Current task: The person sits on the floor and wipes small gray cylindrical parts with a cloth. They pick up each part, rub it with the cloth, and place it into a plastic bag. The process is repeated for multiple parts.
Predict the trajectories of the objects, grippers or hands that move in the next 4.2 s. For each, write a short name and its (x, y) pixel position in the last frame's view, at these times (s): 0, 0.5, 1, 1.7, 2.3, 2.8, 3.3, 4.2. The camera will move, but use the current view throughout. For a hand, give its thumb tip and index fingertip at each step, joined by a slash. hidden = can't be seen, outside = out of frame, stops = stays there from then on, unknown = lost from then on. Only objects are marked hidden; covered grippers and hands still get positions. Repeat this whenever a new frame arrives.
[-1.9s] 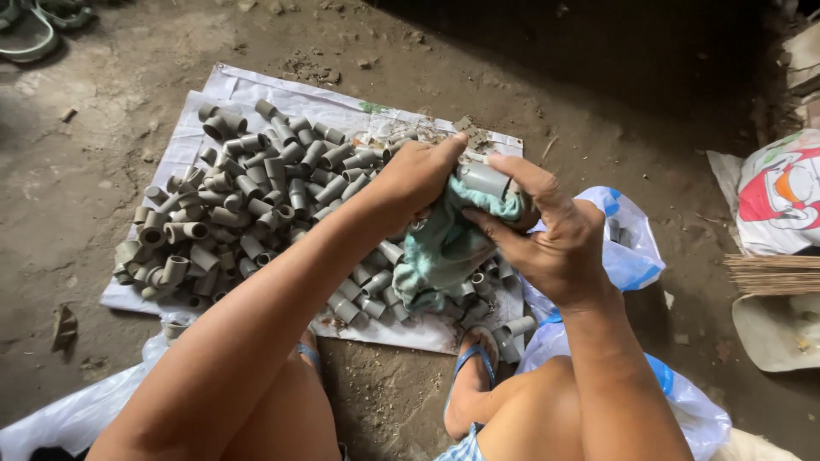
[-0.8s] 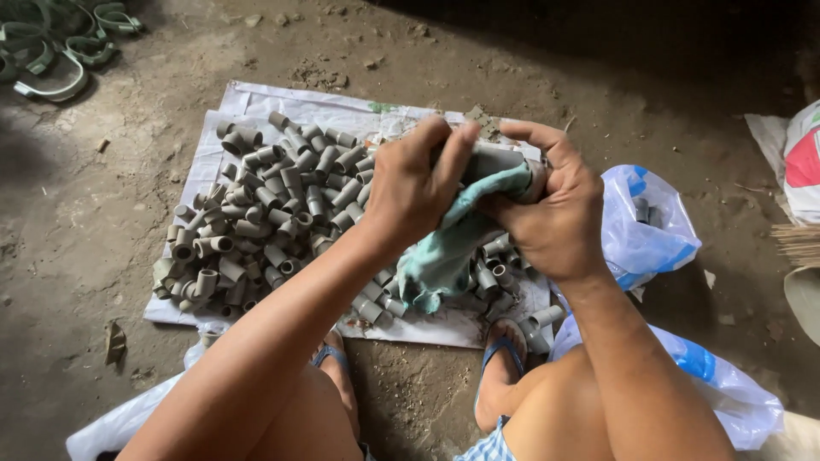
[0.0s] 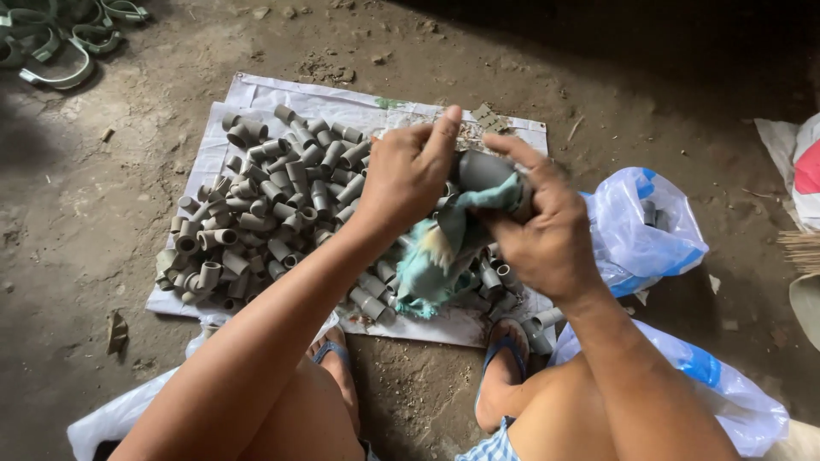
gray plastic pipe fitting: (482, 170) (485, 168) (485, 158) (481, 158) (478, 157) (465, 180) (466, 167) (489, 132)
mint green cloth: (448, 241) (454, 240) (458, 238) (510, 221) (456, 238) (436, 245) (437, 236) (480, 201)
left hand: (459, 113)/(435, 168) (462, 118)/(451, 163) (460, 121)/(455, 163) (512, 182)/(494, 175) (449, 109)/(452, 152) (436, 112)/(442, 160) (452, 126)/(455, 169) (501, 146)/(507, 161)
right hand: (476, 208)/(488, 135) (495, 192)/(516, 120) (489, 174)/(512, 131) (537, 140)/(538, 134) (485, 183)/(517, 117) (465, 235)/(481, 132) (473, 203)/(487, 152) (498, 177)/(556, 109)

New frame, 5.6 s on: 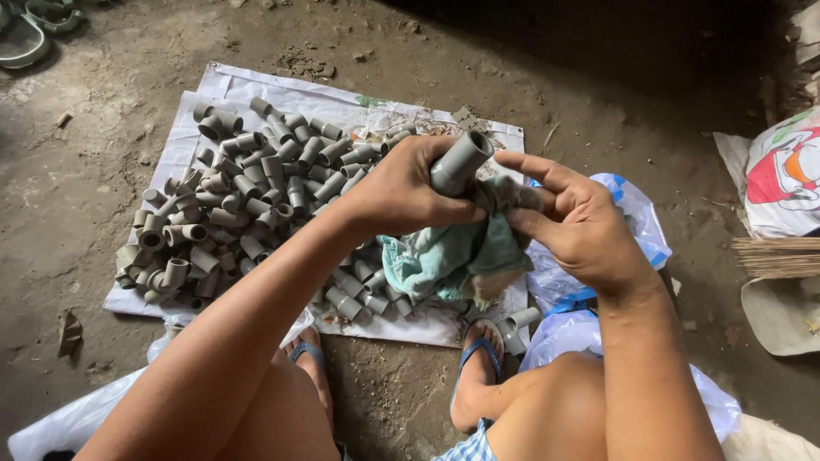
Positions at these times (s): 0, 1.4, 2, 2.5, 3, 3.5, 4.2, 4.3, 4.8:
gray plastic pipe fitting: (459, 163) (438, 154) (475, 175) (456, 175) (457, 163) (449, 161) (458, 173) (461, 181) (463, 190)
mint green cloth: (455, 250) (479, 224) (428, 268) (539, 163) (502, 234) (522, 217) (576, 212) (558, 221) (525, 210)
left hand: (479, 212)/(464, 189) (479, 193)/(455, 182) (474, 218)/(482, 201) (459, 212)/(472, 192) (467, 206)/(471, 179) (459, 194)/(461, 182) (465, 210)/(461, 191) (461, 215)/(461, 194) (471, 213)/(478, 158)
right hand: (507, 212)/(500, 158) (545, 158)/(538, 158) (469, 240)/(467, 198) (628, 150)/(575, 104) (543, 166)/(514, 166) (616, 209)/(577, 127) (606, 238)/(584, 169) (589, 239)/(569, 171) (533, 220)/(520, 161)

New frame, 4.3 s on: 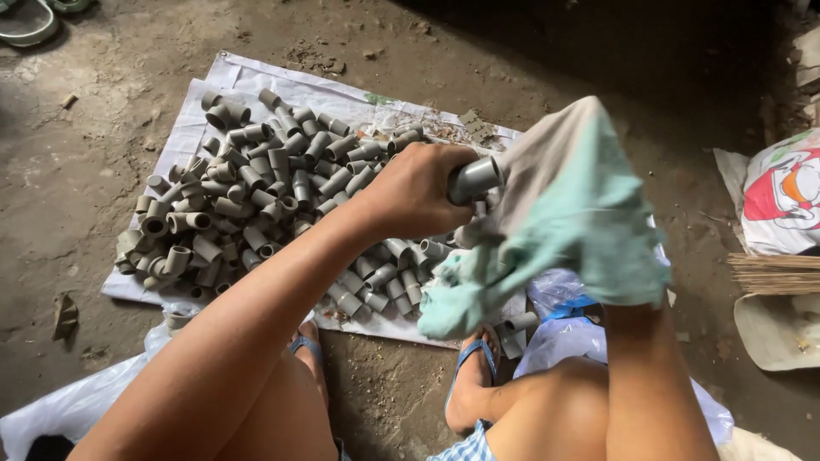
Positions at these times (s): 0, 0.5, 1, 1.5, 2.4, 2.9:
gray plastic pipe fitting: (473, 179) (476, 188) (471, 154) (489, 177) (491, 164) (496, 161)
mint green cloth: (564, 224) (531, 212) (524, 212) (544, 197) (551, 194) (537, 191)
left hand: (472, 213)/(472, 192) (483, 211)/(491, 157) (517, 166)/(491, 161) (500, 200)/(509, 161) (479, 119)/(477, 135) (482, 115)/(475, 135)
right hand: (594, 243)/(578, 175) (539, 222)/(529, 164) (540, 213)/(533, 161) (545, 212)/(539, 167) (544, 202)/(537, 167) (545, 199)/(537, 172)

